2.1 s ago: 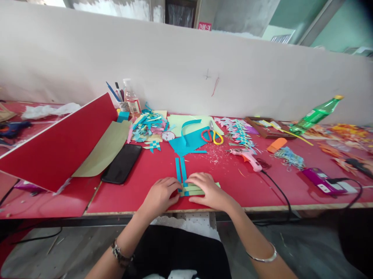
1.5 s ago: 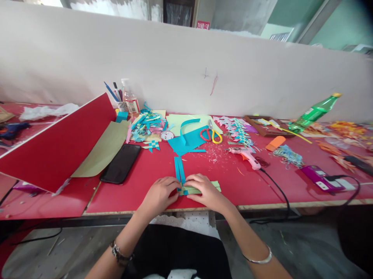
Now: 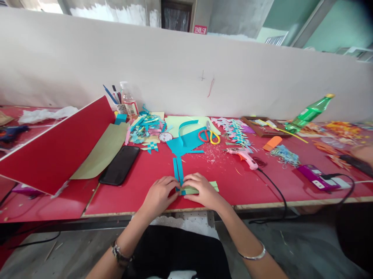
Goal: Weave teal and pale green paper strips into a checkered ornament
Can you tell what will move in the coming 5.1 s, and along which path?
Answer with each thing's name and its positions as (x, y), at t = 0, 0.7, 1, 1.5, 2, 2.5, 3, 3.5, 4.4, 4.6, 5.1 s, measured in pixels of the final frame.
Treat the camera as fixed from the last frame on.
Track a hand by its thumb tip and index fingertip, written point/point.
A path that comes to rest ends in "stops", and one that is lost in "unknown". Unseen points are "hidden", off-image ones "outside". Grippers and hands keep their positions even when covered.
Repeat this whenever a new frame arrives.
right hand: (184, 196)/(182, 189) (183, 195)/(181, 189) (184, 193)/(181, 195) (184, 192)/(183, 195) (185, 193)/(183, 189) (184, 193)/(182, 187) (184, 184)/(177, 179) (183, 174)/(181, 173) (177, 172)/(176, 161) (177, 170)/(176, 159) (179, 168)/(177, 162)

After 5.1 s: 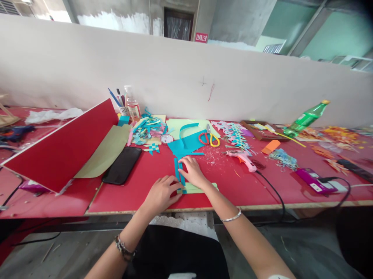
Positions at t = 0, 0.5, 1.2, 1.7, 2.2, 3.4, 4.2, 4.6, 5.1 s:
left hand: (181, 193)/(184, 189) (181, 192)/(184, 190) (177, 194)/(181, 187) (178, 194)/(179, 191) (175, 197)/(180, 186) (178, 212)/(183, 185) stops
right hand: (180, 169)/(178, 163) (188, 168)/(183, 164) (186, 194)/(183, 189) (184, 193)/(183, 190) (184, 193)/(182, 190) (180, 193)/(183, 179) (186, 195)/(183, 183) (184, 194)/(186, 183) (183, 192)/(183, 184)

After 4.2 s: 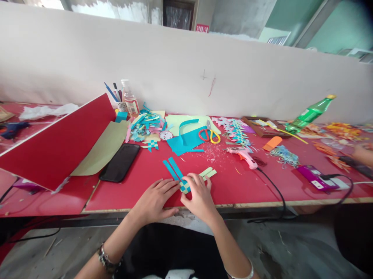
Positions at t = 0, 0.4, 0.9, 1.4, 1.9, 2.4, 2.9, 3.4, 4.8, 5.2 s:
teal and pale green paper strip weave: (184, 183) (185, 185) (184, 185) (184, 185) (183, 185) (181, 186) (180, 186) (176, 186) stops
left hand: (179, 211)/(183, 186) (178, 215)/(183, 188) (177, 213)/(183, 187) (177, 211)/(181, 182) (178, 209)/(181, 183) (175, 200)/(180, 184) (176, 194)/(176, 186) (169, 191)/(174, 186) (170, 191)/(175, 190) (169, 191)/(175, 190)
right hand: (185, 193)/(182, 180) (183, 192)/(185, 181) (183, 190)/(183, 181) (180, 191)/(183, 180) (181, 188)/(182, 179) (190, 189)/(185, 181) (186, 193)/(182, 185) (178, 193)/(175, 184) (171, 167)/(166, 157) (171, 163)/(167, 162)

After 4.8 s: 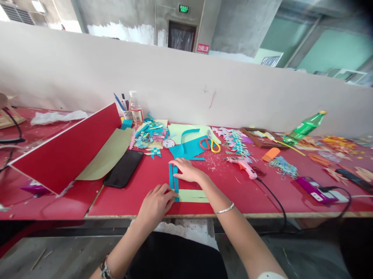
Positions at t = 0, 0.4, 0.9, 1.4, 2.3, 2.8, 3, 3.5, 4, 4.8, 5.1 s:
left hand: (172, 199)/(177, 197) (171, 199)/(176, 197) (171, 198)/(177, 197) (171, 198)/(177, 197) (171, 199)/(177, 196) (172, 199)/(177, 196) (172, 200)/(177, 196) (177, 196)/(177, 197) (171, 193)/(177, 196) (177, 187)/(170, 194) (177, 187)/(169, 194)
right hand: (173, 175)/(169, 165) (174, 171)/(169, 169) (175, 163)/(173, 160) (174, 164)/(172, 158) (174, 165)/(172, 160) (176, 187)/(172, 175) (174, 179)/(172, 172) (192, 200)/(188, 193) (196, 192)/(191, 191) (188, 200)/(187, 178) (201, 193)/(198, 178)

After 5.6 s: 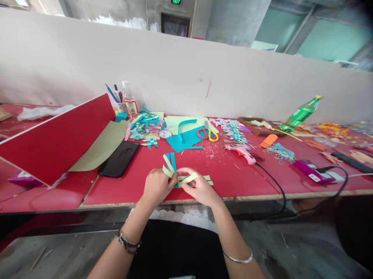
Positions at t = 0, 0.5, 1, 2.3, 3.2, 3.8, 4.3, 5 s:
left hand: (175, 174)/(170, 178) (183, 181)/(176, 181) (175, 173)/(168, 182) (169, 173)/(174, 178) (174, 187)/(174, 182) (180, 183)/(175, 187) (175, 182)/(175, 187) (173, 180)/(173, 187)
right hand: (183, 184)/(177, 172) (180, 181)/(173, 172) (188, 175)/(182, 170) (198, 188)/(197, 182) (201, 183)/(199, 183) (191, 183)/(187, 183) (190, 182)/(188, 174) (194, 179)/(189, 178)

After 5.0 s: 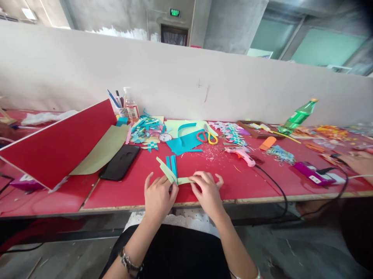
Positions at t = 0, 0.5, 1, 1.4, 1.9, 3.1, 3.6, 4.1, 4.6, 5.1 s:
left hand: (173, 183)/(174, 189) (172, 182)/(173, 191) (174, 182)/(173, 186) (173, 181)/(171, 190) (173, 180)/(171, 189) (178, 180)/(173, 187) (175, 174)/(170, 182) stops
right hand: (194, 182)/(189, 181) (194, 185)/(191, 183) (178, 184)/(170, 177) (194, 180)/(194, 172) (193, 179)/(193, 181) (172, 167)/(168, 168) (171, 165)/(166, 165) (194, 183)/(191, 180) (192, 182)/(191, 181) (186, 176)/(183, 177)

